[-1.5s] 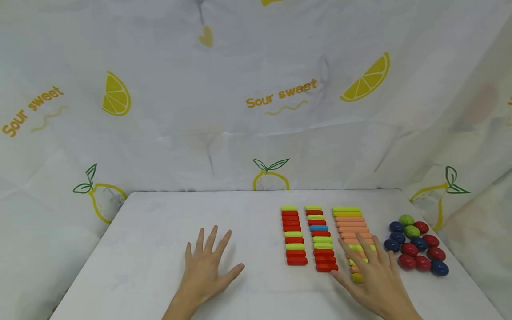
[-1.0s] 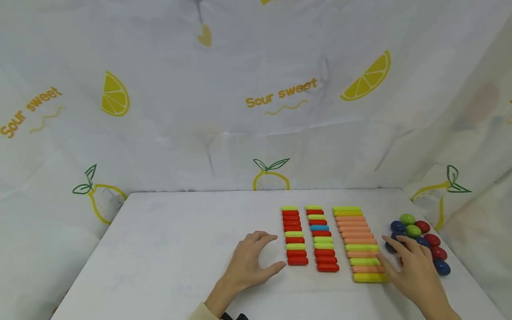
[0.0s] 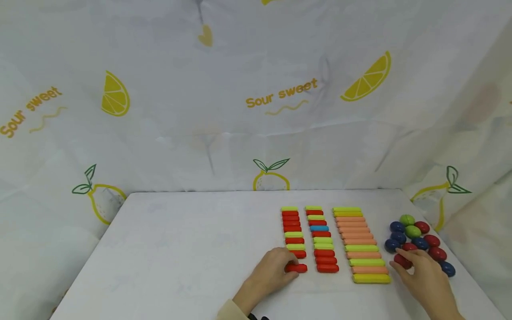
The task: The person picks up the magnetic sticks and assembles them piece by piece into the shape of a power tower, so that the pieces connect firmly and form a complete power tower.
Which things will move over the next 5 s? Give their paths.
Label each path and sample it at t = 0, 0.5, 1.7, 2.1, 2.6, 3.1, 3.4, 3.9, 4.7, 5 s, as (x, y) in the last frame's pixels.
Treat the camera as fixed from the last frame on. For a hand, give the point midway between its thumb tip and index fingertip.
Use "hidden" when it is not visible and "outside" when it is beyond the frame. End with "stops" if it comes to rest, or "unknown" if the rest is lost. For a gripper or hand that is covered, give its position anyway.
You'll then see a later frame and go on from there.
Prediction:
short red magnetic stick: (296, 268) (272, 274) (265, 293) (261, 302) (262, 285) (254, 293) (259, 287) (263, 289) (255, 288) (258, 291)
red magnetic ball: (402, 260) (345, 260) (276, 286) (274, 279) (247, 276) (238, 291) (244, 291) (247, 294) (247, 315) (269, 310)
red magnetic ball: (423, 265) (423, 265) (423, 265) (423, 265) (421, 262) (411, 264) (341, 266) (286, 283) (261, 272) (248, 272)
left hand: (306, 272) (283, 278) (285, 290) (281, 279) (257, 280) (256, 297) (263, 294) (269, 295) (270, 278) (263, 278)
right hand: (402, 262) (344, 260) (275, 286) (302, 270) (415, 258) (408, 265) (341, 268) (283, 288) (290, 265) (300, 263)

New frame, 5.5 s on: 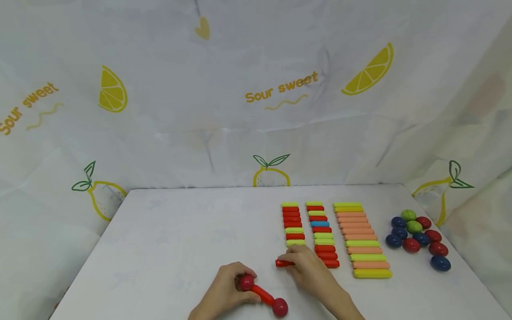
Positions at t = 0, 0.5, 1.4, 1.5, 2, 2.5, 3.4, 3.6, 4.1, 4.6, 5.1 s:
red magnetic ball: (280, 308) (286, 304) (288, 297) (288, 298) (287, 297) (288, 298) (287, 294) stops
red magnetic ball: (246, 283) (251, 284) (249, 289) stops
short red magnetic stick: (285, 263) (262, 278) stops
blue magnetic ball: (440, 263) (440, 263) (440, 263) (440, 263) (439, 266) (343, 242) (272, 260) stops
short lime magnetic stick: (296, 243) (296, 243) (296, 243) (296, 243) (296, 243) (296, 243) (296, 243) (296, 243) (293, 244) (287, 257) (280, 272)
left hand: (266, 290) (267, 287) (269, 289) (269, 289) (269, 289) (268, 290) (271, 286) (270, 285) (272, 285) (277, 279) (278, 279)
right hand: (288, 269) (267, 284) (416, 247) (435, 256) (447, 273) (345, 246) (273, 265) (273, 264) (293, 251) (289, 263) (281, 271)

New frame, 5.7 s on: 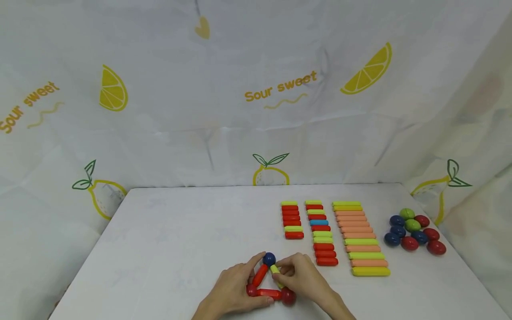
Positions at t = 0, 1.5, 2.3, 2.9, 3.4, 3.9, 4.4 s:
red magnetic ball: (288, 296) (288, 293) (288, 293) (288, 293) (288, 288) (286, 290) (279, 283)
red magnetic ball: (251, 290) (251, 288) (251, 288) (251, 288) (252, 286) (249, 296) (250, 305)
short red magnetic stick: (260, 276) (260, 273) (260, 273) (260, 273) (259, 271) (257, 272) (251, 283)
blue magnetic ball: (269, 260) (269, 259) (269, 259) (269, 259) (267, 255) (263, 258) (252, 263)
short lime magnetic stick: (277, 276) (278, 274) (278, 274) (278, 274) (276, 270) (274, 272) (266, 273)
short red magnetic stick: (294, 236) (267, 249) (268, 249) (268, 249) (264, 248) (262, 250) (248, 256)
short lime magnetic stick: (293, 228) (293, 228) (290, 230) (291, 236) (289, 271) (288, 281) (283, 274)
left hand: (277, 279) (276, 276) (276, 276) (276, 275) (275, 273) (269, 267) (260, 265)
right hand: (279, 274) (271, 251) (296, 237) (295, 241) (290, 276) (286, 292) (283, 286)

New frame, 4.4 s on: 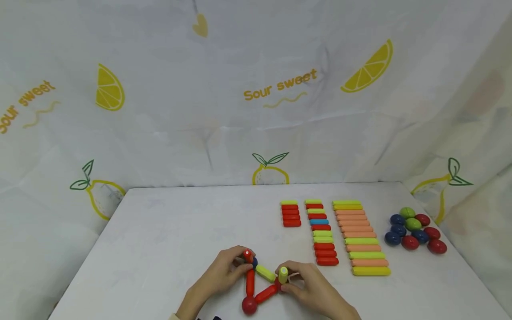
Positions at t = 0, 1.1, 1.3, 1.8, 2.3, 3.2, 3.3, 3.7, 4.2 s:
short red magnetic stick: (266, 293) (269, 275) (267, 266) stops
red magnetic ball: (279, 284) (265, 256) (259, 250) stops
red magnetic ball: (250, 306) (273, 296) (275, 283) stops
blue magnetic ball: (252, 263) (240, 279) stops
short lime magnetic stick: (266, 273) (252, 267) stops
short red magnetic stick: (248, 256) (237, 277) stops
short lime magnetic stick: (283, 275) (265, 248) (258, 242) stops
short red magnetic stick: (292, 224) (288, 226) (288, 234) (275, 266) (276, 273) stops
left hand: (260, 265) (250, 283) stops
right hand: (283, 286) (291, 233) (291, 239) (278, 267) (276, 280) (355, 240) (364, 240) (367, 257) (399, 242)

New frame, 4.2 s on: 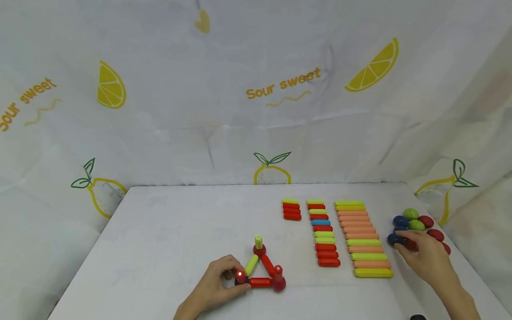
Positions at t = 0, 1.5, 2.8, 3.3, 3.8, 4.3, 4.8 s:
blue magnetic ball: (395, 239) (239, 270) stops
red magnetic ball: (411, 244) (411, 244) (400, 235) (282, 224) (258, 233) stops
right hand: (402, 243) (243, 271) (404, 237) (287, 228) (260, 238) (304, 221) (441, 237)

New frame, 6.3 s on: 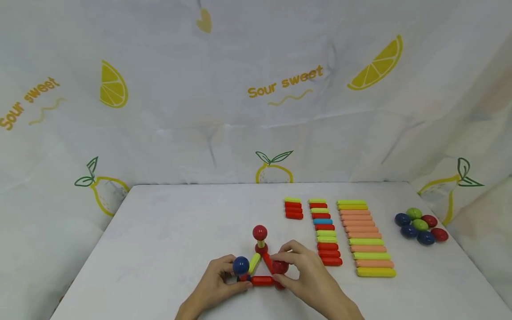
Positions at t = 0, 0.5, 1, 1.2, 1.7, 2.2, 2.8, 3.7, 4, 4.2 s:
short red magnetic stick: (268, 261) (268, 261) (268, 261) (268, 261) (268, 261) hidden hidden (273, 271) (268, 263) (268, 262)
red magnetic ball: (262, 249) (262, 249) (262, 249) (262, 249) (262, 249) (262, 249) (262, 249) (267, 252) (272, 252) (272, 252)
red magnetic ball: (280, 284) (280, 284) (280, 284) (280, 284) (280, 284) (280, 284) (280, 286) (280, 289) (259, 288) (259, 288)
short red magnetic stick: (262, 281) (262, 281) (262, 281) (262, 281) (262, 281) (262, 281) (262, 281) (260, 284) (246, 272) (245, 271)
blue magnetic ball: (244, 279) (244, 279) (244, 279) (244, 279) (244, 279) (244, 279) (244, 279) (242, 278) (237, 256) (236, 257)
short lime magnetic stick: (261, 244) (261, 244) (261, 244) (261, 244) (261, 244) (261, 244) (261, 244) (267, 246) (272, 246) (272, 246)
short red magnetic stick: (279, 273) (279, 273) (279, 273) (279, 273) (279, 273) hidden hidden hidden (261, 284) (261, 283)
blue magnetic ball: (241, 265) (241, 265) (241, 265) (241, 265) (241, 265) (241, 265) (241, 265) (241, 264) (236, 240) (236, 240)
red magnetic ball: (260, 233) (260, 233) (260, 233) (260, 233) (260, 233) (260, 233) (260, 233) (266, 235) (272, 235) (272, 234)
red magnetic ball: (280, 266) (279, 265) (279, 265) (279, 265) (279, 265) (279, 265) (279, 265) (284, 274) (261, 273) (262, 273)
long yellow magnetic stick: (377, 272) (377, 272) (371, 273) (368, 277) (313, 243) (257, 249) (259, 267) (262, 277) (247, 261) (247, 263)
left hand: (256, 282) (255, 282) (254, 280) (254, 281) (254, 281) (253, 282) (254, 281) (257, 278) (245, 262) (249, 267)
right hand: (275, 271) (317, 263) (370, 281) (368, 282) (315, 249) (260, 253) (260, 272) (271, 256) (307, 248) (337, 254)

